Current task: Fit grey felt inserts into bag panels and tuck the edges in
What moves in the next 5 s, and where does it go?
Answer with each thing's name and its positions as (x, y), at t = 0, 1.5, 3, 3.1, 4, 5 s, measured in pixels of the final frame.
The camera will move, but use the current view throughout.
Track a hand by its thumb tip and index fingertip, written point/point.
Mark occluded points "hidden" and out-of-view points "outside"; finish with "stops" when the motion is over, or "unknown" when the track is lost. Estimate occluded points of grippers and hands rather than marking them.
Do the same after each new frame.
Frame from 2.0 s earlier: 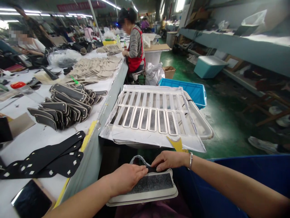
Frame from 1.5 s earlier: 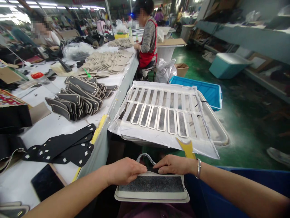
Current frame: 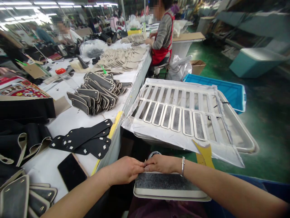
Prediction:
black handbag with grey felt base: (170, 183) (173, 190) (173, 187) (171, 186) (170, 183) (175, 184)
yellow plastic scraper: (205, 156) (205, 156) (205, 156) (205, 156) (205, 156) (223, 162)
left hand: (139, 174)/(146, 176) (194, 196)/(194, 201) (150, 194)/(149, 196) (148, 192)/(148, 195) (139, 187)/(138, 175) (212, 210)/(218, 188)
right hand: (145, 171)/(142, 172) (212, 201)/(213, 208) (179, 212)/(170, 191) (173, 211)/(165, 190) (160, 209)/(156, 193) (231, 162)/(228, 167)

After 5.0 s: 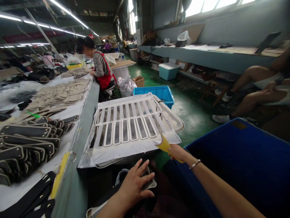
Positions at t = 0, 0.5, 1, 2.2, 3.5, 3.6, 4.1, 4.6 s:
black handbag with grey felt base: (122, 199) (126, 195) (129, 188) (128, 192) (120, 209) (120, 209) (118, 205) (115, 205)
yellow plastic scraper: (167, 147) (155, 169) (153, 168) (159, 178) (172, 193) (168, 187) (165, 185) (157, 184)
left hand: (153, 198)/(155, 175) (136, 160)/(134, 164) (137, 154)/(147, 165) (145, 169)/(151, 163) (152, 193)/(146, 163) (150, 192)/(146, 162) (147, 196)/(147, 162) (142, 198)/(145, 166)
right hand: (164, 146)/(166, 150) (150, 163)/(156, 163) (142, 157)/(149, 162) (146, 167)/(151, 171) (167, 191)/(168, 191) (163, 186)/(166, 187) (159, 182)/(162, 184) (153, 180)/(156, 183)

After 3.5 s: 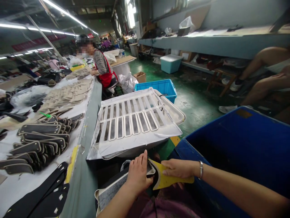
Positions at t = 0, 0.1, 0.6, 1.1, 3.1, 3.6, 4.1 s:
yellow plastic scraper: (169, 176) (165, 171) (162, 169) (156, 169) (154, 145) hidden hidden
left hand: (151, 177)/(146, 151) (149, 176)/(145, 150) (147, 179)/(146, 151) (142, 181)/(144, 153) (146, 178)/(142, 161) (147, 178)/(141, 159) (126, 185)/(120, 166)
right hand: (163, 173)/(165, 174) (160, 170)/(163, 171) (156, 167)/(160, 169) (152, 166)/(155, 168) (146, 142)/(148, 141) unknown

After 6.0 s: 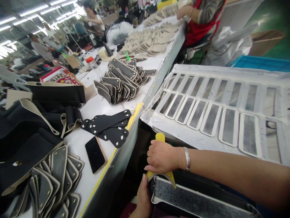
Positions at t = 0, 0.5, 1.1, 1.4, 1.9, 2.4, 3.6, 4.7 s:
black handbag with grey felt base: hidden hidden (196, 217) outside outside outside outside (220, 216)
yellow plastic scraper: (160, 163) (169, 172) (222, 210) outside (169, 166) (157, 163) outside (165, 209)
right hand: (146, 169)/(154, 163) (151, 166)/(161, 165) (191, 184)/(202, 189) outside (158, 159)/(160, 149) (143, 157)/(144, 147) outside (156, 210)/(151, 214)

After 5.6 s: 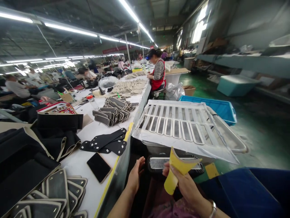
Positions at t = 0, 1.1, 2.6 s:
yellow plastic scraper: (177, 170) (208, 166) (223, 148)
left hand: (137, 160)/(143, 157) (160, 174)/(158, 155) unknown
right hand: (171, 165)/(167, 166) (201, 160)/(197, 165) (216, 144)/(214, 146)

